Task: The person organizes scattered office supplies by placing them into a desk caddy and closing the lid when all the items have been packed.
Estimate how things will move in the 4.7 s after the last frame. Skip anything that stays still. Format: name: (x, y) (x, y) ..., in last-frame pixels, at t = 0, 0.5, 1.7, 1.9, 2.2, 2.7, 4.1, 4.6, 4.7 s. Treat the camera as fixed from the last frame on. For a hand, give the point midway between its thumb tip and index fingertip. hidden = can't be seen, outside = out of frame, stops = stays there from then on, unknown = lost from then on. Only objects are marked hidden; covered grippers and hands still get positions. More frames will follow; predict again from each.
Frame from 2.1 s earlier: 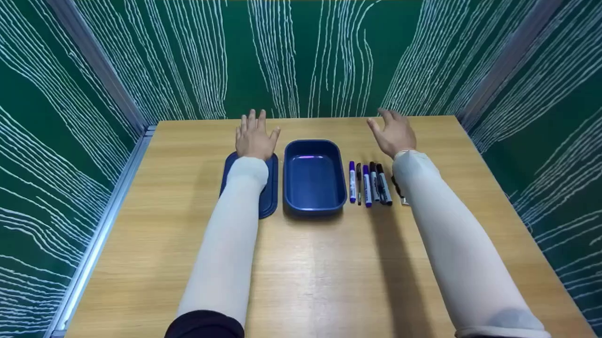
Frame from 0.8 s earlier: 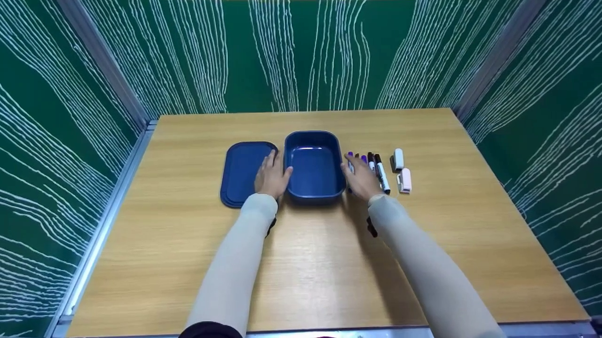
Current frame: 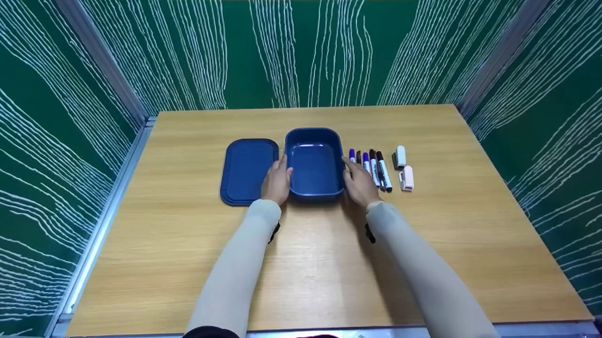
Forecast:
white marker with blue cap: (354, 168) (354, 168) (354, 168) (354, 168) (352, 168) (350, 167) (346, 154) (324, 150) (318, 152)
right hand: (355, 161) (355, 160) (367, 166) (365, 171) (363, 172) (362, 174) (357, 160) (337, 157) (331, 158)

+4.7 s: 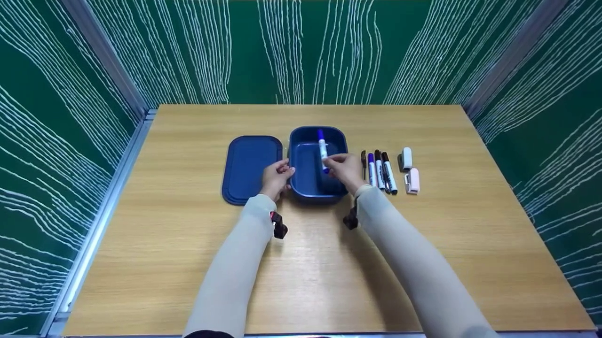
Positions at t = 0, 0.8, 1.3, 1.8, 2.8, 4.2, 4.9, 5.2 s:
white marker with blue cap: (324, 152) (302, 168) (298, 173) stops
right hand: (337, 158) (316, 174) (312, 180) (310, 183) (325, 163) (373, 169) stops

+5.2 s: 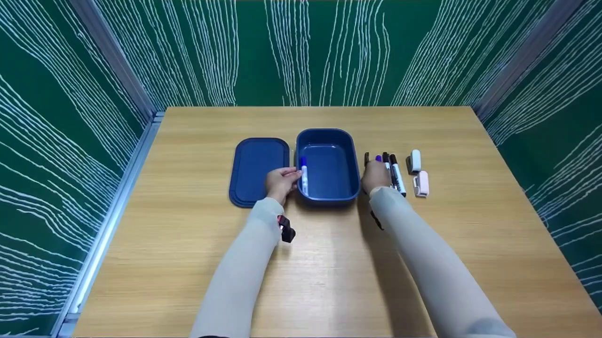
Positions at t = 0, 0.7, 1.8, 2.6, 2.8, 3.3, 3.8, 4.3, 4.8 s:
thin dark pen: (368, 173) (366, 172) (364, 163) (353, 153) (344, 155) (324, 166) (315, 176) stops
right hand: (380, 172) (378, 176) (377, 165) (363, 155) (356, 156) (338, 167) (327, 178) (324, 182) (323, 183)

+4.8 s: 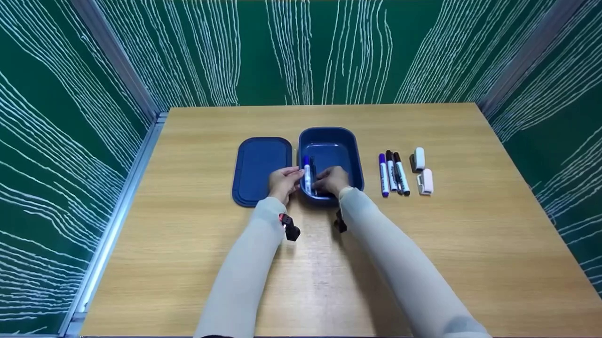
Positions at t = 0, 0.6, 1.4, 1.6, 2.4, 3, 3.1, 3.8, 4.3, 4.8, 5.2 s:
white marker with blue cap: (384, 175) (384, 175) (384, 175) (384, 175) (381, 175) (380, 175) (380, 174) (372, 163) (359, 158) (337, 162) (327, 169)
right hand: (326, 182) (341, 153) (394, 168) (392, 171) (396, 171) (394, 172) (392, 173) (384, 161) (372, 154) (348, 160) (339, 168)

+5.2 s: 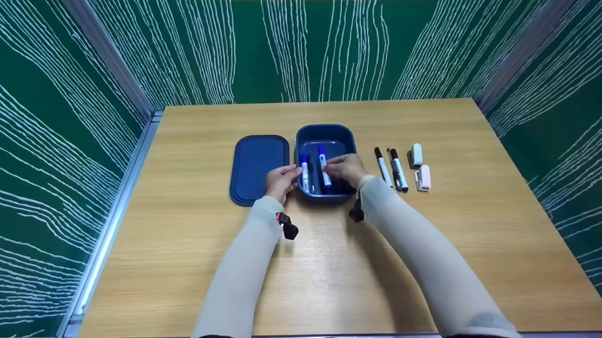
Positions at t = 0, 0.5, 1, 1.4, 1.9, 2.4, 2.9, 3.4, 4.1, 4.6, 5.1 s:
right hand: (336, 165) (333, 172) (330, 175) (328, 174) (344, 147) (389, 146) (388, 166) (393, 169) (390, 167) stops

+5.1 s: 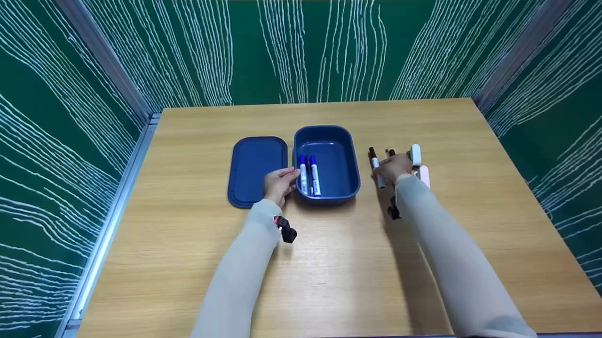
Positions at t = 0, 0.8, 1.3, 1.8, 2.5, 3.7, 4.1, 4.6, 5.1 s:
white marker with black cap: (376, 167) (359, 157) (354, 155) (343, 158) (327, 167) (320, 176) stops
right hand: (388, 166) (371, 155) (365, 152) (354, 155) (339, 166) (332, 176) (340, 159) (404, 143) (407, 161)

